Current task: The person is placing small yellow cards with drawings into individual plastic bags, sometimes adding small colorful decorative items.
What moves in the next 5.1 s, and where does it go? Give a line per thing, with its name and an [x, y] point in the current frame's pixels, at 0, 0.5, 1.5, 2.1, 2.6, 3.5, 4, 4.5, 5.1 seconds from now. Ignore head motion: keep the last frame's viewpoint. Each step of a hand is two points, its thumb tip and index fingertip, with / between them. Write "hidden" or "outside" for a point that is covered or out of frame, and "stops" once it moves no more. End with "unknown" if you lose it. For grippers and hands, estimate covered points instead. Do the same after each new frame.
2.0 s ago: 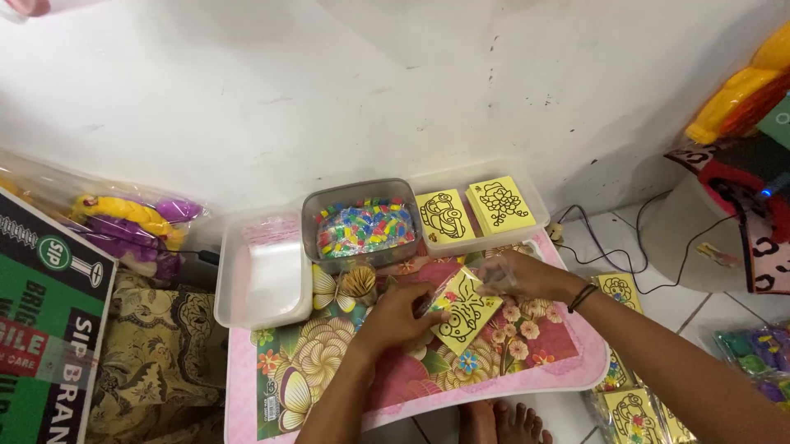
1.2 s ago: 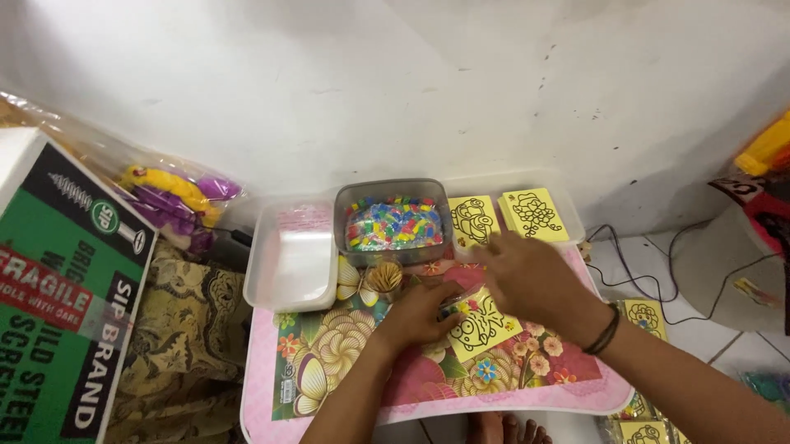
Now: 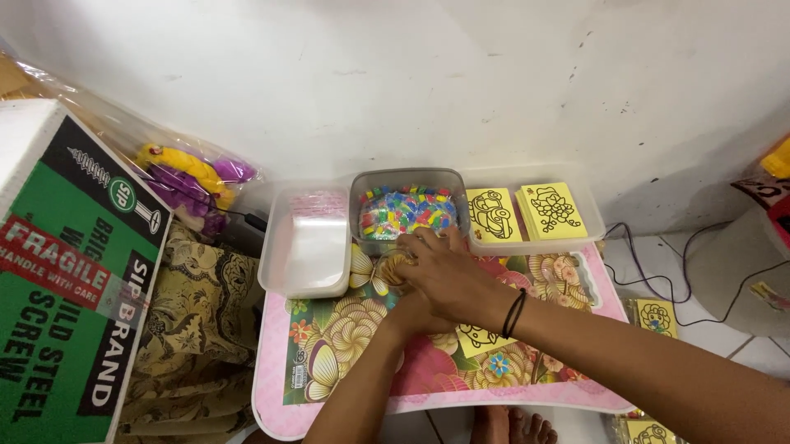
yellow fish card in clear plastic bag: [481, 331] [488, 331] [496, 321] [501, 316] [498, 316] [500, 310] [499, 304] [498, 296] [498, 295]
thin wooden stick: hidden hidden [597, 238] [533, 278] [525, 285] hidden hidden hidden hidden
left hand: [462, 327]/[459, 290] [465, 326]/[466, 289] [479, 316]/[472, 299] [477, 317]/[470, 297] [478, 318]/[468, 299] [479, 309]/[467, 296] [478, 305]/[467, 289] stops
right hand: [416, 276]/[394, 270] [415, 274]/[412, 276] [601, 247]/[591, 244] [558, 270]/[545, 265] [532, 293]/[522, 286] [532, 292]/[521, 287] [531, 285]/[522, 295] [553, 235]/[526, 270] [542, 240]/[520, 277]

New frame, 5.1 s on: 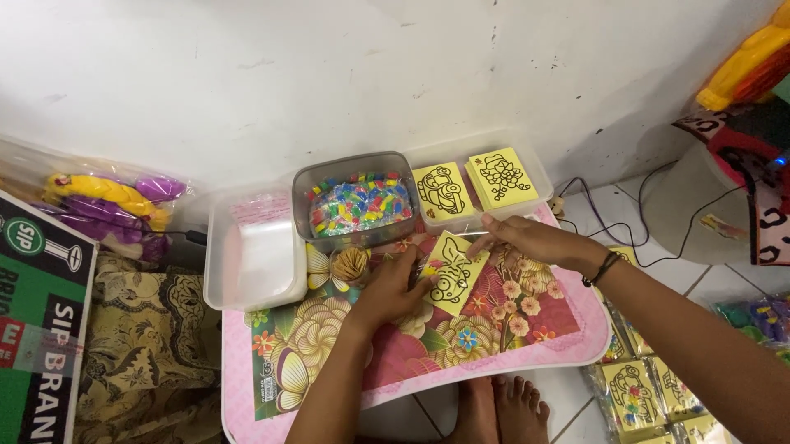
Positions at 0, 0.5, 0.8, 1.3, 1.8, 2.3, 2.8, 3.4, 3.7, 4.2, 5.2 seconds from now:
yellow fish card in clear plastic bag: [452, 273] [453, 275] [457, 274] [458, 274] [453, 271] [456, 268] [466, 261] [465, 266] [466, 270] [468, 268] [455, 262]
left hand: [436, 281]/[421, 270] [434, 280]/[421, 269] [441, 290]/[423, 277] [436, 269]/[416, 219] [428, 267]/[418, 227] [429, 260]/[427, 238] [423, 254]/[421, 240] [424, 254]/[422, 236] [419, 252]/[414, 239] [430, 255]/[431, 248] [427, 255]/[415, 227]
right hand: [484, 211]/[473, 251] [469, 235]/[465, 255] [481, 250]/[466, 220] [474, 242]/[488, 180] [471, 252]/[462, 228] [473, 248]/[470, 232] [483, 241]/[479, 227] [484, 248]/[478, 231] [483, 251]/[472, 221] [484, 250]/[476, 233] [484, 265]/[473, 229]

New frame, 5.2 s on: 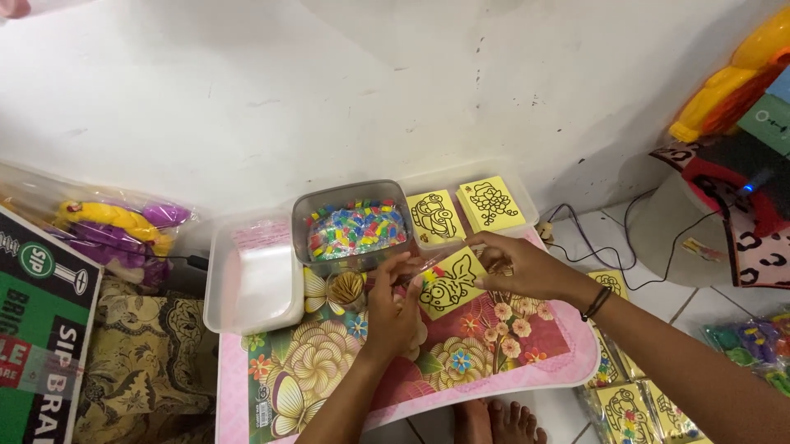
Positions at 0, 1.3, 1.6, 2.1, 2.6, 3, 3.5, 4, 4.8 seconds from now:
yellow fish card in clear plastic bag: [449, 282] [455, 281] [450, 283] [445, 283] [442, 267] [465, 287] [458, 290] [460, 288] [487, 268]
left hand: [422, 276]/[410, 250] [439, 288]/[422, 259] [440, 287]/[425, 260] [434, 282]/[428, 264] [437, 287]/[426, 257] [430, 280]/[417, 251] [432, 282]/[418, 257] [435, 287]/[418, 250] [434, 293]/[425, 264]
right hand: [477, 285]/[466, 250] [468, 265]/[464, 269] [464, 264]/[455, 270] [456, 284]/[444, 251] [468, 268]/[467, 210] [486, 266]/[459, 221] [480, 268]/[464, 217] [477, 258]/[470, 225] [510, 256]/[498, 218]

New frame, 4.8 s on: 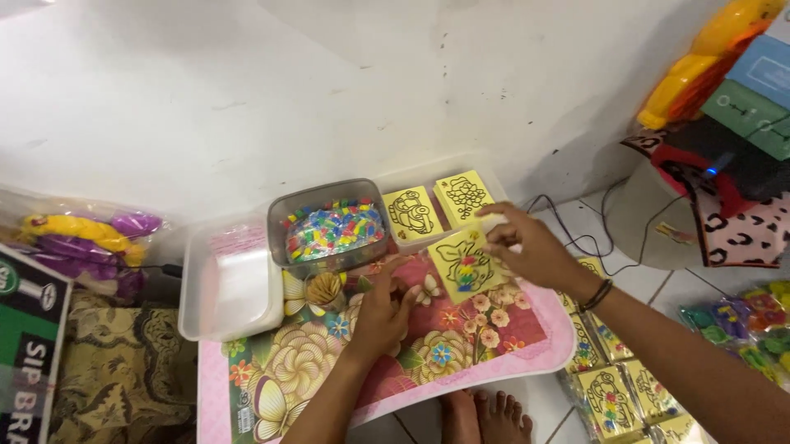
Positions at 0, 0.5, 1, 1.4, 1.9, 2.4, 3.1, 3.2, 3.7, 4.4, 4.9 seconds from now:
yellow fish card in clear plastic bag: [468, 261] [617, 218] [652, 268] [629, 290] [595, 271] [589, 272] stops
left hand: [418, 289]/[408, 260] [419, 300]/[422, 264] [422, 303]/[419, 272] [413, 310]/[412, 276] [411, 311]/[403, 303] [424, 312]/[427, 295] [425, 319]/[429, 312] [418, 324]/[424, 315] [402, 324]/[407, 319] [383, 326]/[387, 322] [374, 338]/[379, 334]
right hand: [490, 249]/[478, 212] [641, 207]/[634, 201] [671, 257]/[666, 254] [641, 278]/[635, 274] [604, 274]/[605, 259] [591, 275]/[595, 255] [529, 306]/[519, 305] [498, 306]/[496, 304] [442, 274]/[461, 285] [444, 270]/[448, 284] [435, 276]/[443, 289]

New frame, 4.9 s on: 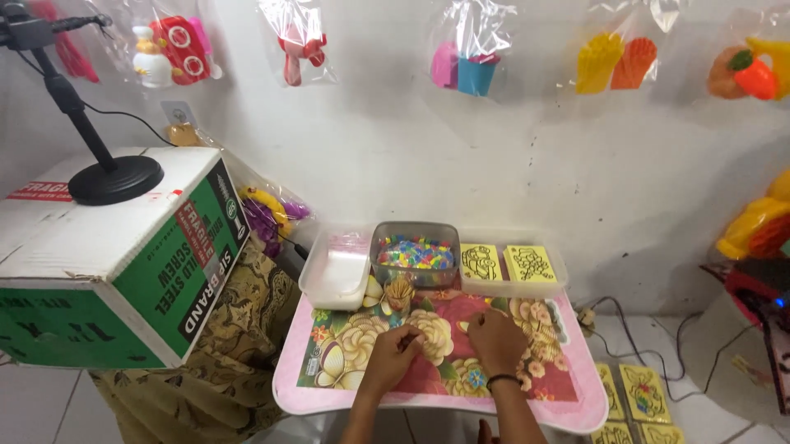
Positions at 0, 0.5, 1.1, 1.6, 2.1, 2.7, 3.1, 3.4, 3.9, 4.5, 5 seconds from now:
empty clear plastic bag: hidden hidden hidden hidden hidden hidden hidden hidden hidden [354, 252] [457, 303]
left hand: [421, 341]/[425, 342] [420, 340]/[422, 341] [426, 342]/[431, 311] [439, 325]/[434, 314] [442, 318]/[435, 308] [442, 319]/[434, 308] [442, 312]/[437, 320] [364, 265]/[372, 275] [353, 274]/[335, 277] [356, 249]/[348, 252] [443, 300]/[435, 310]
right hand: [482, 319]/[486, 334] [472, 317]/[473, 323] [457, 309]/[464, 313] [458, 302]/[465, 318] [460, 301]/[463, 316] [457, 302]/[459, 314] [456, 302]/[460, 313] [456, 303]/[461, 308] [456, 304]/[464, 314] [461, 306]/[463, 312] [474, 292]/[466, 313]

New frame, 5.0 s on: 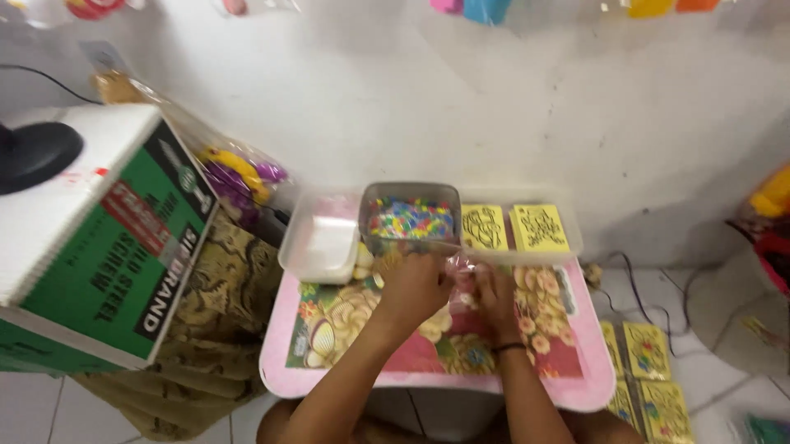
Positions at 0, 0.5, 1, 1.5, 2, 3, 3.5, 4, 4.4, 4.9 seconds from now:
empty clear plastic bag: [460, 279] [468, 315] [462, 298] [457, 291] [455, 288] [460, 284] stops
left hand: [445, 278]/[436, 289] [463, 295]/[448, 288] [456, 302]/[453, 308] [441, 292]/[439, 304] [442, 301]/[438, 299] [441, 290]/[439, 294] stops
right hand: [481, 266]/[470, 288] [473, 271]/[471, 272] [472, 274]/[471, 271] [465, 279]/[471, 268] [474, 270]/[474, 269] [502, 264]/[492, 255] [490, 232]/[510, 246] [480, 238]/[510, 228] [495, 224]/[507, 210] [488, 229]/[502, 224]

